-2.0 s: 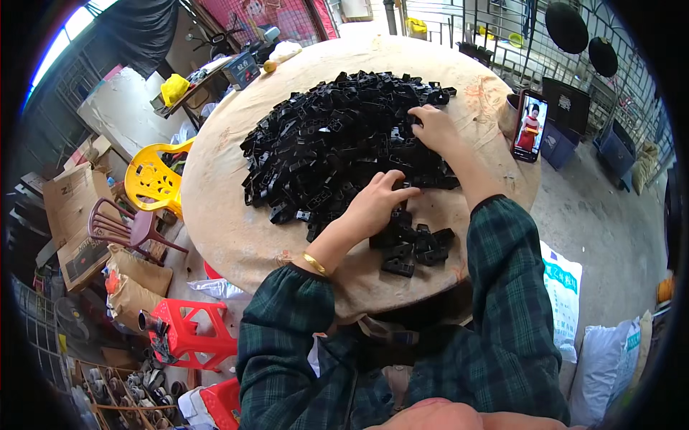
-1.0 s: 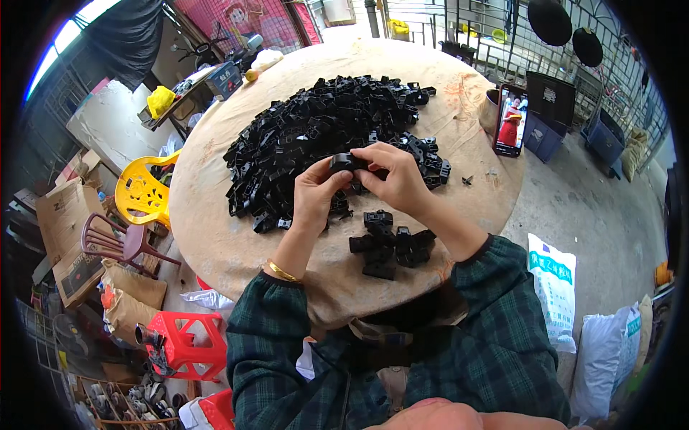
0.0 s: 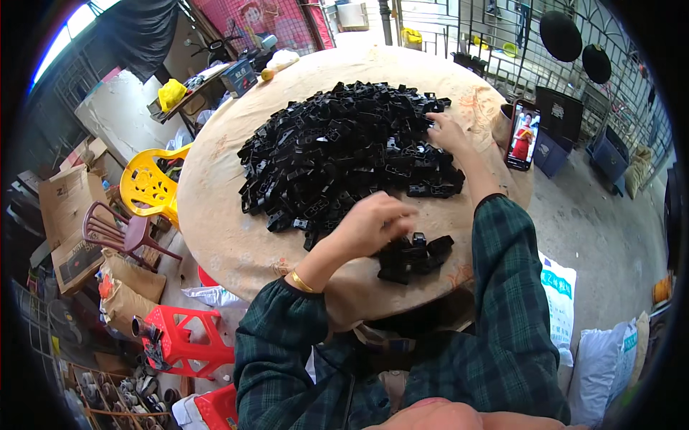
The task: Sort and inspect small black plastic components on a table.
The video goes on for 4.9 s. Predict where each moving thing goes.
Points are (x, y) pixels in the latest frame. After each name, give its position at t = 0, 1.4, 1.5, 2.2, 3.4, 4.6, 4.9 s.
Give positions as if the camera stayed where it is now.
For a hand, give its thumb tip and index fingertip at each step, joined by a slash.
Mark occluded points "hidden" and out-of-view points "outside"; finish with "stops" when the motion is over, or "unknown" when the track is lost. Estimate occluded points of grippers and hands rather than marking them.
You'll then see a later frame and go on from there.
black plastic clip: hidden (414, 134) (416, 132) (405, 142) (363, 161) hidden hidden
left hand: (408, 234)/(409, 218) (390, 205)/(388, 187) (389, 205)/(386, 187) (366, 176)/(364, 161) (361, 169)/(356, 158) (355, 214)/(350, 201) (356, 208)/(353, 195)
right hand: (427, 124)/(428, 117) (412, 143)/(406, 127) (413, 140)/(407, 124) (409, 142)/(401, 129) (376, 175)/(370, 151) (366, 183)/(357, 170) (370, 181)/(365, 172)

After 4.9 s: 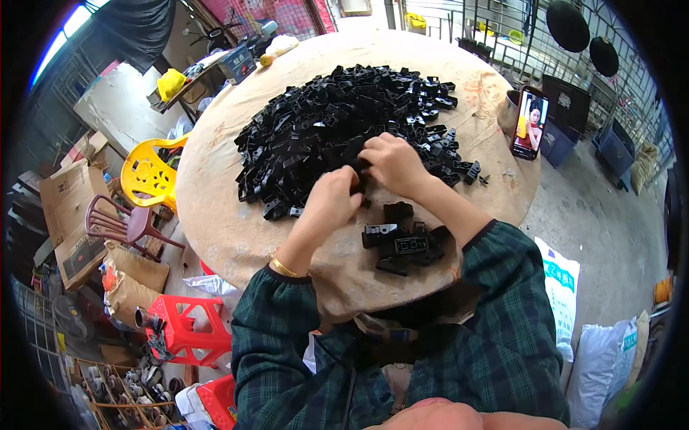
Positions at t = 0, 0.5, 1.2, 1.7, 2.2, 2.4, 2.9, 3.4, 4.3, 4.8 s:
black plastic clip: hidden (372, 155) (361, 157) (362, 147) (364, 149) (360, 160) (403, 223) hidden hidden hidden
black plastic clip: hidden hidden hidden hidden hidden hidden hidden (432, 112) (399, 138) (367, 151)
left hand: (355, 195)/(351, 182) (357, 171)/(355, 155) (361, 164)/(349, 144) (353, 155)/(347, 141) (359, 157)/(355, 140) (360, 159)/(357, 143) (404, 219)/(411, 202) (347, 195)/(348, 182) (356, 182)/(362, 171) (363, 163)/(359, 150)
right hand: (369, 168)/(364, 158) (371, 159)/(372, 147) (363, 167)/(359, 148) (372, 155)/(366, 138) (371, 161)/(371, 140) (367, 170)/(364, 149) (439, 121)/(438, 111) (428, 121)/(428, 104) (395, 141)/(390, 119) (380, 160)/(373, 136)

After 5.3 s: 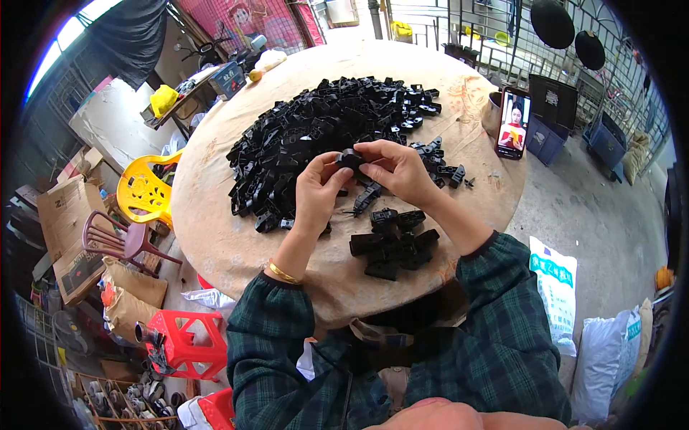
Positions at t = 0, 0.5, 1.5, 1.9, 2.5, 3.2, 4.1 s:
black plastic clip: (366, 198) (366, 198) (354, 189) (350, 163) (353, 164) (349, 167) hidden
left hand: (347, 170)/(344, 156) (346, 167)/(345, 152) (334, 190)/(338, 177) (349, 172)/(351, 166) (347, 171)/(347, 158) (344, 171)/(342, 152) (369, 204)/(380, 186)
right hand: (363, 168)/(354, 149) (358, 177)/(347, 157) (369, 196)/(358, 187) (358, 170)/(355, 153) (362, 173)/(351, 152) (356, 177)/(351, 153) (426, 115)/(425, 106)

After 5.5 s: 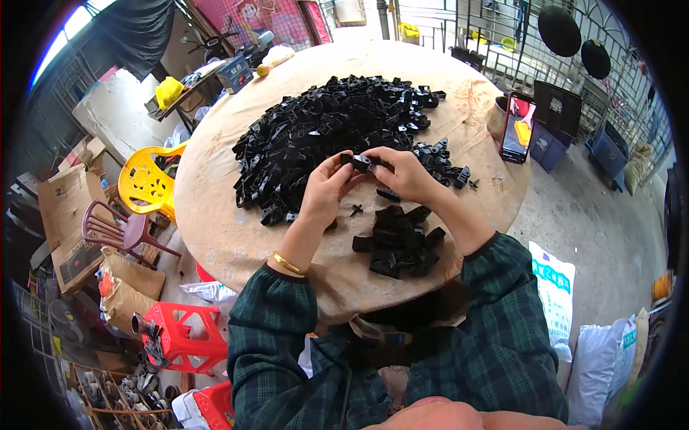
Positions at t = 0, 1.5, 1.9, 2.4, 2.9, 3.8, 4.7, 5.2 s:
black plastic clip: (364, 163) (365, 173) (357, 168) (401, 226) hidden hidden hidden hidden
small black plastic insert: hidden hidden hidden hidden (395, 198) (363, 168) (378, 174) (381, 175)
left hand: (346, 162)/(351, 149) (360, 177)/(356, 158) (357, 167)/(354, 147) (403, 223)/(415, 207) (390, 203)/(397, 191) (365, 171)/(366, 166) (380, 183)/(377, 172) (383, 185)/(379, 173)
right hand: (375, 169)/(364, 157) (373, 176)/(379, 177) (368, 169)/(366, 165) (416, 133)/(416, 134) (428, 140)/(430, 135) (423, 129)/(425, 119) (422, 112)/(417, 101) (418, 110)/(411, 100)

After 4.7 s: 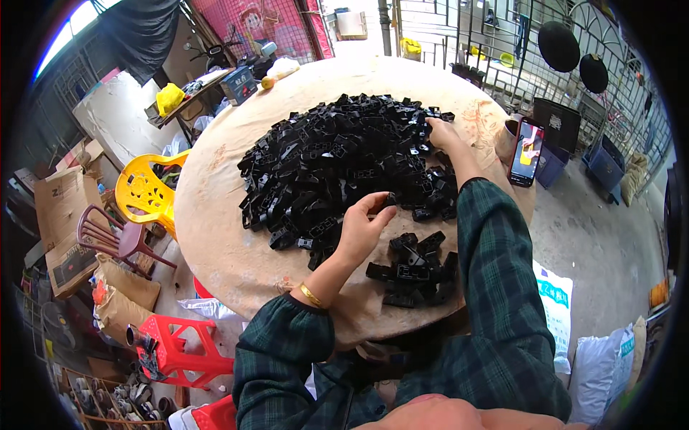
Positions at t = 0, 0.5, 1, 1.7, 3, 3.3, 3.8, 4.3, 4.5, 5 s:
small black plastic insert: (390, 199) (393, 200) (374, 189) (369, 185) (379, 194) (385, 196) (377, 192) (367, 189) (366, 182) hidden
black plastic clip: hidden (419, 123) (412, 132) (372, 176) (384, 177) (390, 180) (388, 173) (374, 181) (384, 172) (375, 183)
left hand: (392, 208)/(388, 196) (395, 210)/(390, 197) (379, 196)/(377, 184) (371, 193)/(369, 182) (376, 203)/(381, 190) (386, 207)/(384, 193) (374, 197)/(370, 184) (365, 192)/(370, 183) (361, 185)/(368, 176) (361, 186)/(367, 178)
right hand: (428, 132)/(423, 120) (424, 130)/(417, 119) (417, 137)/(420, 128) (377, 184)/(376, 182) (384, 184)/(380, 187) (390, 179)/(380, 169) (400, 170)/(391, 156) (380, 184)/(372, 173) (388, 182)/(383, 166) (383, 196)/(375, 171)

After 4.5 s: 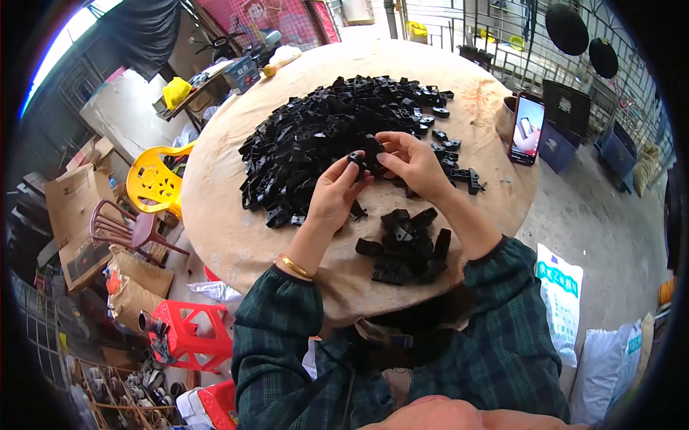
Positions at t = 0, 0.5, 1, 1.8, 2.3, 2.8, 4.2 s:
small heap of assembled black plastic parts: (407, 248) (407, 248) (407, 248) (407, 248) (424, 297) (449, 305) hidden
black plastic clip: (374, 149) (364, 161) (358, 162) (383, 196) hidden hidden hidden
left hand: (350, 164)/(358, 155) (351, 165)/(358, 157) (353, 168)/(353, 154) (385, 202)/(380, 183) (433, 288)/(426, 246) (449, 339)/(463, 315) (352, 182)/(351, 163)
right hand: (377, 160)/(373, 144) (371, 173)/(362, 148) (370, 173)/(365, 150) (415, 218)/(406, 193) (423, 300)/(422, 270) (456, 321)/(455, 308) (356, 182)/(346, 166)

